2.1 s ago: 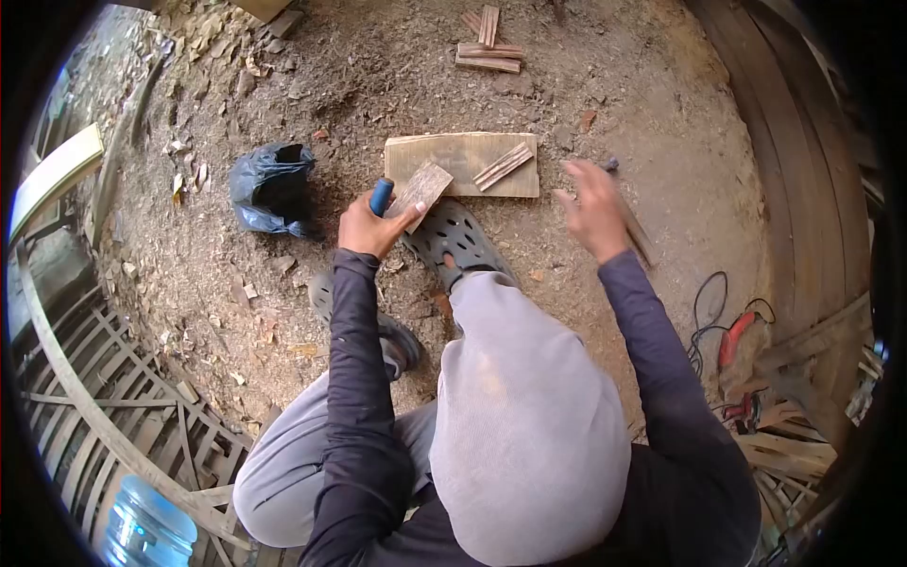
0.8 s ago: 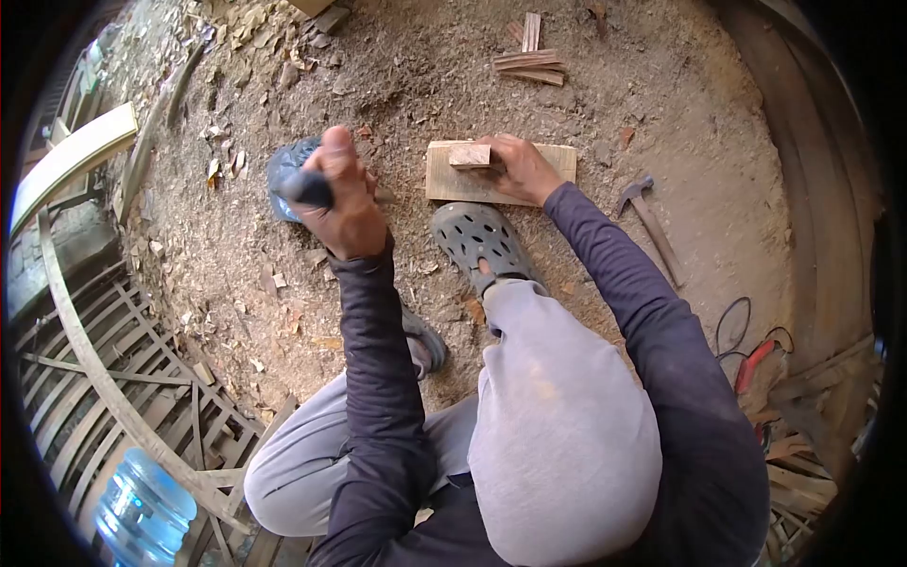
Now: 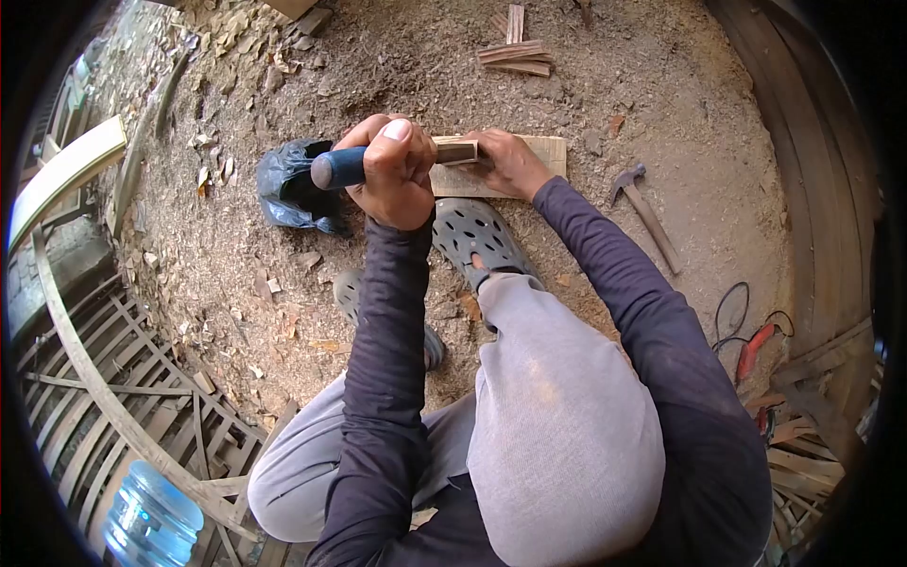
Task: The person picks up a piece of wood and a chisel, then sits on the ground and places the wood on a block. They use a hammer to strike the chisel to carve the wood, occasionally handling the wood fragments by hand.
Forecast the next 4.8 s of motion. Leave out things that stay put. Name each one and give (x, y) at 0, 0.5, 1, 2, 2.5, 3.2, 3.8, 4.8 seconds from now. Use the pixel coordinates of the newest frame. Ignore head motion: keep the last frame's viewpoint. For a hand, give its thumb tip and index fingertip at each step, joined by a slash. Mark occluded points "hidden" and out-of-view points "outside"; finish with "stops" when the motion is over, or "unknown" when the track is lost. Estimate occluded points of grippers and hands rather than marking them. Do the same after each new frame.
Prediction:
blue-handled chisel: (354, 166) (392, 129) (394, 132) (461, 119) (452, 108) (451, 95) (472, 134) (342, 172)
claw hammer: (645, 215) (645, 215) (645, 215) (674, 213) hidden hidden (685, 205) (639, 214)
small wood block: (458, 152) (463, 151) (462, 154) hidden hidden hidden hidden (441, 199)
left hand: (392, 124)/(391, 160) (435, 83)/(433, 116) (438, 92)/(434, 120) (505, 101)/(493, 136) (499, 91)/(479, 124) (493, 77)/(485, 106) (497, 125)/(490, 138) (361, 138)/(368, 158)
right hand: (464, 168)/(465, 141) (469, 166)/(465, 141) (465, 168)/(462, 142) (657, 220)/(656, 210) (707, 270)/(685, 240) (782, 312)/(778, 241) (662, 222)/(665, 189) (455, 206)/(462, 171)

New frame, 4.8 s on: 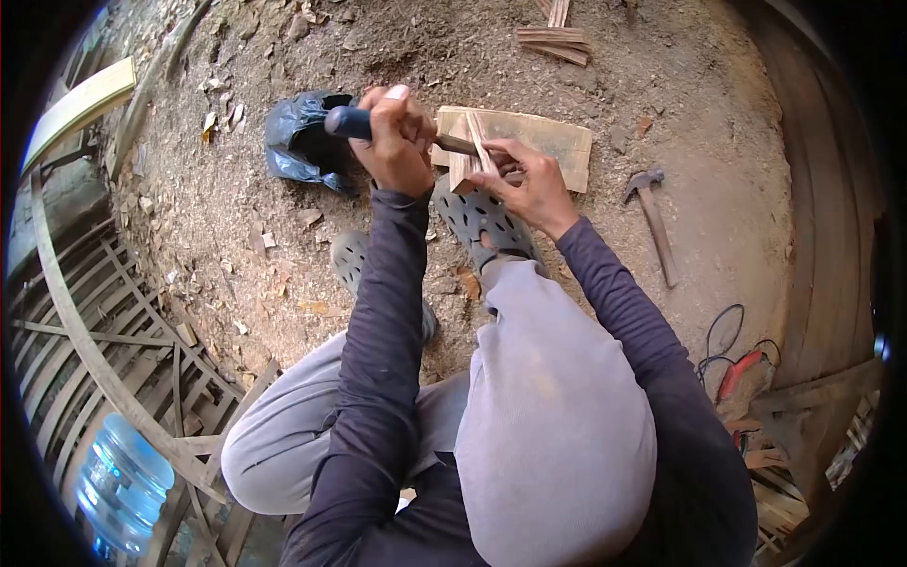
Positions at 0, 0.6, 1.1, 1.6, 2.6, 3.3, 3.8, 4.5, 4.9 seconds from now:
blue-handled chisel: (366, 125) (486, 157) (454, 133) (452, 123) (364, 95) (368, 103) (396, 90) (444, 104) (465, 63)
small wood block: (462, 170) (482, 131) (483, 124) (482, 119) (481, 124) (482, 123) (482, 124) (494, 127) (489, 129)
split wood strip: (482, 145) (511, 129) (555, 42) stops
left hand: (392, 91)/(397, 113) (512, 177)/(479, 134) (484, 142)/(470, 116) (479, 134)/(465, 108) (428, 64)/(401, 92) (409, 58)/(417, 84) (444, 45)/(443, 63) (500, 69)/(487, 96) (523, 49)/(508, 82)
right hand: (476, 179)/(488, 144) (534, 134)/(519, 138) (543, 115)/(560, 71) (503, 128)/(501, 110) (482, 136)/(487, 112) (485, 135)/(489, 112) (494, 136)/(489, 111) (485, 136)/(487, 110) (636, 193)/(652, 173)

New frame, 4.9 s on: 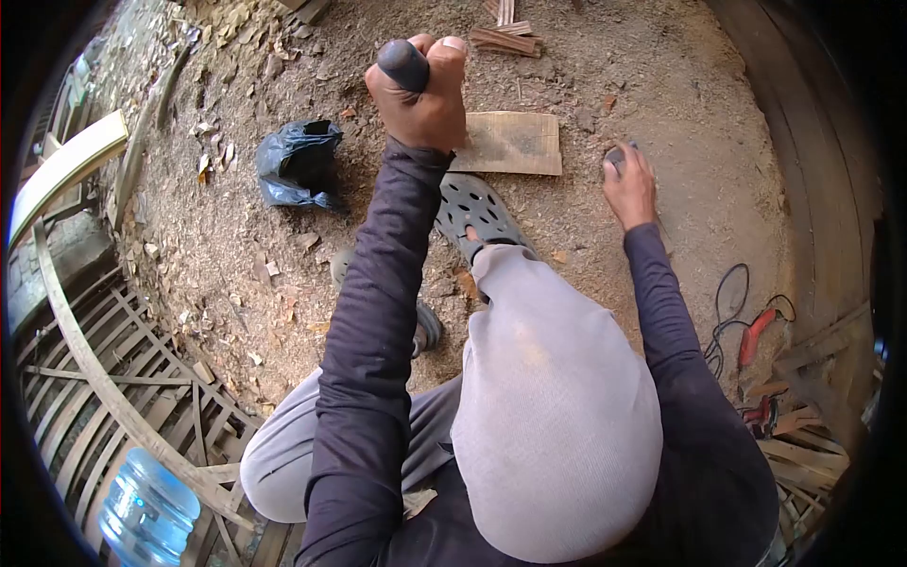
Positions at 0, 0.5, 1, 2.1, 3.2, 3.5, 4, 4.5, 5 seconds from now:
blue-handled chisel: (405, 67) (412, 58) (416, 50) (407, 54) (438, 97) (360, 88) (353, 101) (354, 94) (357, 93)
claw hammer: (621, 159) (658, 196) (738, 114) hidden (657, 21) (628, 143) (606, 174) stops
split wood strip: hidden hidden hidden hidden hidden hidden (440, 123) (509, 84) (508, 16)
left hand: (451, 44)/(446, 76) (455, 37)/(455, 62) (454, 37)/(454, 54) (443, 30)/(451, 58) (474, 74)/(462, 108) (392, 56)/(398, 71) (379, 65)/(381, 77) (380, 60)/(385, 87) (388, 60)/(388, 84)
right hand: (610, 166)/(622, 144) (640, 174)/(649, 174) (636, 116)/(640, 92) (559, 41)/(589, 72) outside (638, 157)/(647, 148) (433, 145)/(437, 117) (541, 76)/(535, 71) (445, 139)/(424, 119)

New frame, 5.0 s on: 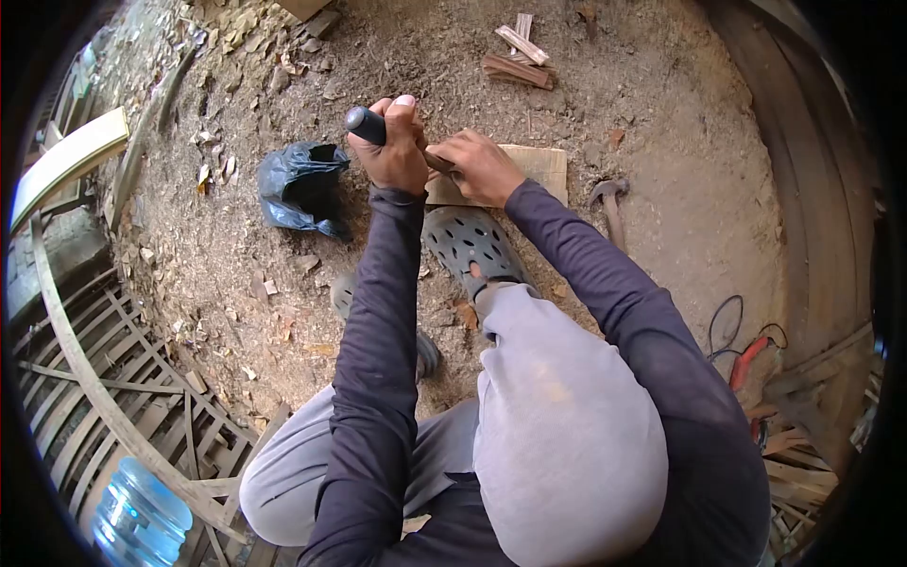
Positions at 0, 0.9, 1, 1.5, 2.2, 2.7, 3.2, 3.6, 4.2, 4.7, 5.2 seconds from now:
blue-handled chisel: (371, 129) (343, 178) (361, 172) (380, 173) (387, 152) (412, 179) (411, 179) (429, 135) (451, 130) (435, 137) (476, 205)
claw hammer: (614, 218) (614, 218) (614, 218) (614, 218) (614, 218) (614, 218) (619, 230) (630, 225) (683, 460) (829, 433) (698, 274)
small wood block: (445, 164) (462, 172) (463, 171) (465, 172) (464, 172) (469, 175) (474, 182) stops
left hand: (405, 95)/(404, 121) (386, 122)/(391, 149) (401, 119)/(403, 153) (426, 126)/(420, 160) (436, 115)/(433, 139) (452, 134)/(443, 161) (456, 131)/(453, 173) (474, 109)/(471, 137) (487, 110)/(485, 132) (477, 114)/(474, 133) (486, 179)/(469, 195)
right hand: (454, 173)/(434, 151) (464, 183)/(466, 163) (465, 183)/(467, 164) (470, 183)/(472, 165) (471, 180)/(474, 169) (479, 186)/(479, 158) (605, 240)/(622, 222) (624, 233)/(638, 225) (644, 258)/(656, 215) (734, 275)/(744, 220) (654, 249)/(676, 204)

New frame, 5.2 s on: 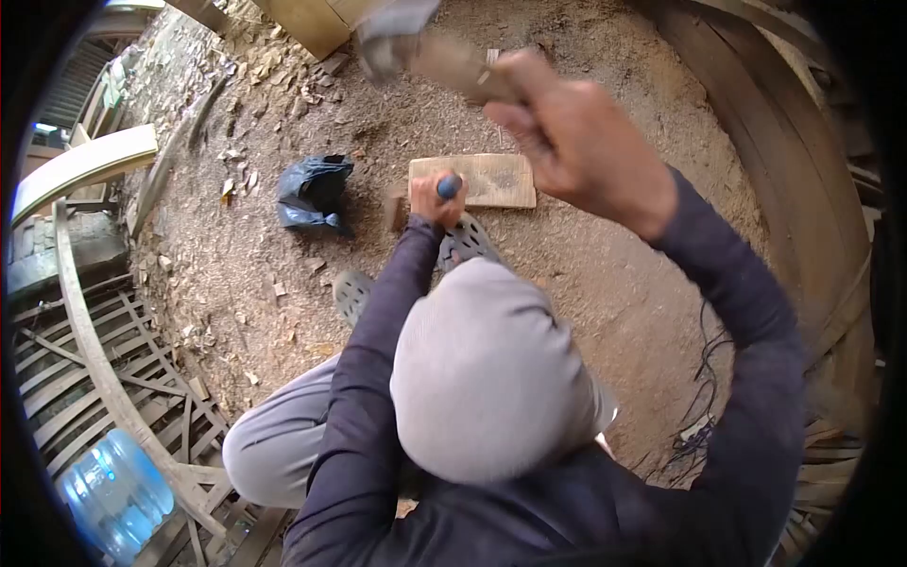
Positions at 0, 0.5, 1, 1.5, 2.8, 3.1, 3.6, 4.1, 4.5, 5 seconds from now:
blue-handled chisel: (448, 187) (305, 159) (291, 213) (329, 231) (293, 217) (287, 222) (333, 205) (277, 180) (266, 191) (268, 153)
claw hammer: (456, 67) (595, 180) (582, 208) stops
small wood block: (395, 213) (395, 213) (395, 213) (342, 226) (319, 190) (317, 175) (380, 186) (413, 159) (474, 176) (463, 169)
split wood strip: hidden (425, 154) (454, 159) (492, 59) stops
dark blue plastic bag: (313, 194) (313, 194) (313, 194) (313, 194) (313, 194) (308, 173) (363, 178) (323, 155) stops
left hand: (454, 165)/(442, 180) (330, 134)/(334, 157) (314, 200)/(303, 212) (352, 236)/(327, 239) (315, 209)/(313, 211) (299, 204)/(304, 211) (358, 197)/(326, 208) (288, 178)/(281, 187) (282, 174)/(259, 180) (280, 112)/(285, 109)
right hand: (502, 113)/(516, 93) (595, 191)/(606, 179) (447, 167)/(466, 148) (490, 106)/(503, 91) (345, 205)/(321, 196) (346, 184)/(321, 174) (396, 186)/(374, 177) (415, 173)/(414, 149) (478, 183)/(470, 162) (471, 181)/(461, 158)

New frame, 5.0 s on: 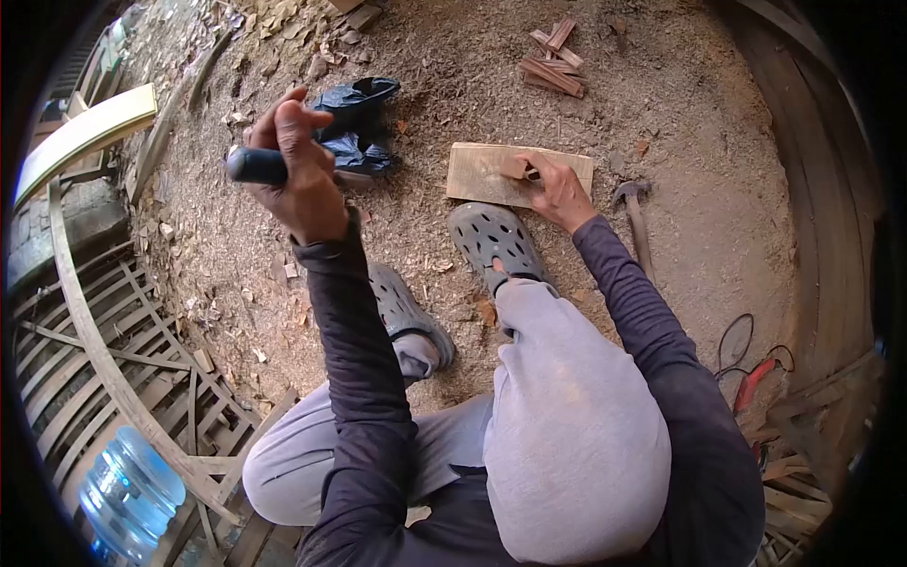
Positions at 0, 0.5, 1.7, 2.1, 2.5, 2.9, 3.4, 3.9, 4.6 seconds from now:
blue-handled chisel: (272, 167) (300, 178) (446, 142) (456, 148) (483, 122) (496, 137) (510, 149) (531, 129) (532, 120)
claw hammer: (639, 231) (639, 231) (639, 231) (639, 231) (639, 231) (639, 231) (639, 231) (638, 221) (859, 284)
left hand: (287, 106)/(297, 95) (317, 117)/(327, 105) (498, 103)/(489, 144) (508, 121)/(494, 152) (535, 110)/(530, 131) (542, 116)/(534, 136) (562, 133)/(526, 162) (577, 127)/(557, 156) (573, 120)/(557, 147)
right hand: (528, 186)/(521, 158) (492, 184)/(526, 161) (518, 181)/(520, 164) (522, 182)/(521, 162) (522, 182)/(518, 162) (521, 182)/(520, 163) (554, 188)/(559, 162) (638, 246)/(654, 234) (801, 332)/(794, 250)

